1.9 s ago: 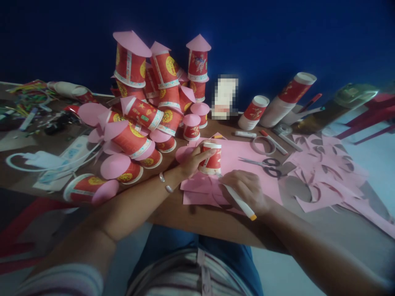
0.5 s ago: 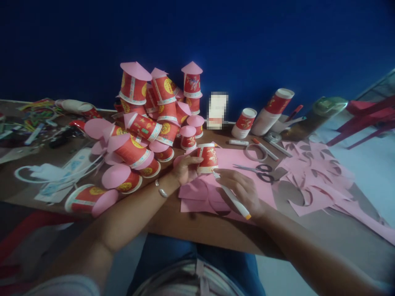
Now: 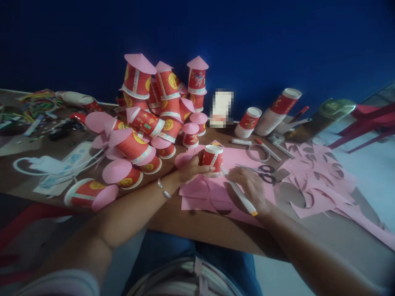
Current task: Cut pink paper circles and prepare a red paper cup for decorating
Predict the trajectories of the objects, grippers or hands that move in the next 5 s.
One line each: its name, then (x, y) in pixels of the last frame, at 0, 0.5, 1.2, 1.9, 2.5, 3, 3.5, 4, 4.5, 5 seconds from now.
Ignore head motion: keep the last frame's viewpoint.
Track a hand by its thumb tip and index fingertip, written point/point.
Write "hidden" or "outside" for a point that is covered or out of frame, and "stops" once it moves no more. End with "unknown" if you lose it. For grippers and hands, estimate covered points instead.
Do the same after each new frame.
white pen with orange end: (242, 197) (234, 196) (232, 194) (239, 191) (242, 190) (240, 195) (236, 196) (235, 197) stops
left hand: (216, 169)/(219, 157) (223, 179)/(218, 157) (224, 181)/(219, 159) (218, 175)/(219, 159) (217, 172)/(219, 162) (217, 171)/(219, 160) (219, 170)/(218, 166) (220, 178)/(219, 159) (223, 180)/(218, 158) (221, 176)/(216, 161)
right hand: (227, 181)/(225, 179) (224, 184)/(219, 181) (224, 184)/(218, 181) (226, 180)/(224, 176) (229, 177)/(226, 175) (227, 182)/(223, 181) (224, 185)/(221, 181) (224, 185)/(220, 181) (225, 184)/(219, 180) (223, 186)/(218, 183)

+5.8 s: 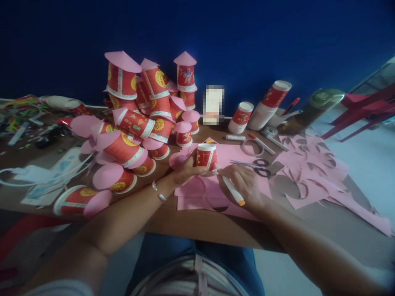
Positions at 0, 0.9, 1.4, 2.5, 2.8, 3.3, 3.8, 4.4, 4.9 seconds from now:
white pen with orange end: (231, 187) (229, 196) (226, 193) (234, 188) (232, 187) (231, 191) (232, 191) (231, 137) (220, 109)
right hand: (222, 177)/(218, 176) (219, 183)/(214, 182) (220, 183)/(212, 180) (221, 176)/(218, 174) (222, 177)/(218, 173) (219, 181)/(216, 179) (220, 180)/(216, 177) (226, 140)/(218, 131) (222, 111)/(216, 108)

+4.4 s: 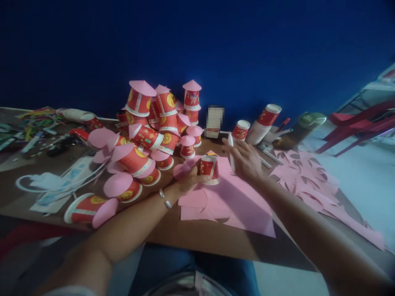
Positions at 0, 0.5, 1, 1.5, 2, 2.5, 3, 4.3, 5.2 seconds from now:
white pen with orange end: (231, 151) (221, 126) (228, 135) (231, 174) (230, 194) (228, 196) (230, 194) (231, 178) (228, 186)
right hand: (227, 154)/(220, 146) (223, 128)/(217, 125) (224, 137)/(221, 132) (224, 176)/(220, 169) (221, 193)/(214, 181) (219, 191)/(211, 179) (221, 190)/(214, 179) (224, 179)/(220, 175) (224, 185)/(215, 179)

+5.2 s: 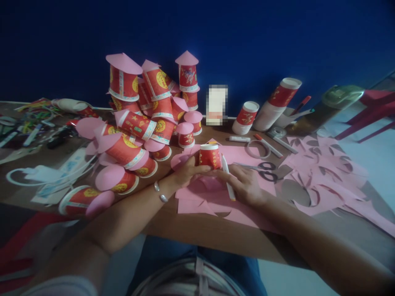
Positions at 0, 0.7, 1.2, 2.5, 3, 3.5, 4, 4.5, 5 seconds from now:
white pen with orange end: (228, 178) (236, 183) (229, 187) (238, 179) (238, 179) (238, 183) (226, 191) stops
left hand: (214, 168)/(214, 159) (215, 173)/(214, 154) (220, 177)/(214, 153) (209, 172)/(214, 156) (210, 170)/(214, 155) (209, 169)/(213, 155) (217, 176)/(212, 152) stops
right hand: (225, 177)/(214, 171) (225, 178)/(221, 173) (223, 182)/(215, 176) (227, 173)/(224, 170) (227, 173)/(225, 170) (227, 175)/(225, 176) (224, 184)/(214, 182) (222, 184)/(212, 182) (220, 185)/(213, 184)

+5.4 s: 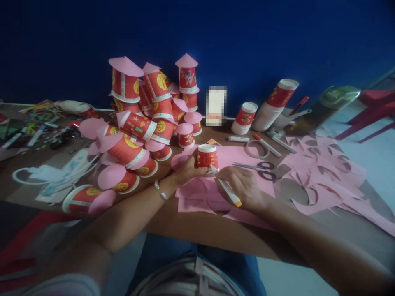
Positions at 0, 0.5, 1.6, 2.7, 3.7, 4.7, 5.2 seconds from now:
right hand: (220, 181)/(215, 181) (223, 179)/(217, 177) (225, 176)/(221, 175) (220, 185)/(211, 183) (225, 175)/(219, 173) (223, 178)/(217, 175) (222, 181)/(218, 181)

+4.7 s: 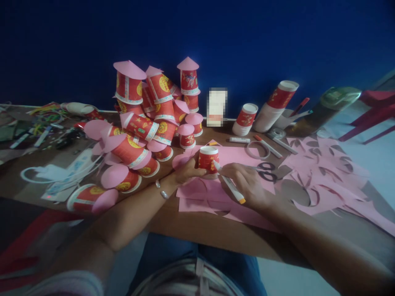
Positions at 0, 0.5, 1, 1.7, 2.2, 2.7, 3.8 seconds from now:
white pen with orange end: (230, 184) (230, 188) (229, 189) (228, 176) (223, 182) (235, 196) (230, 188)

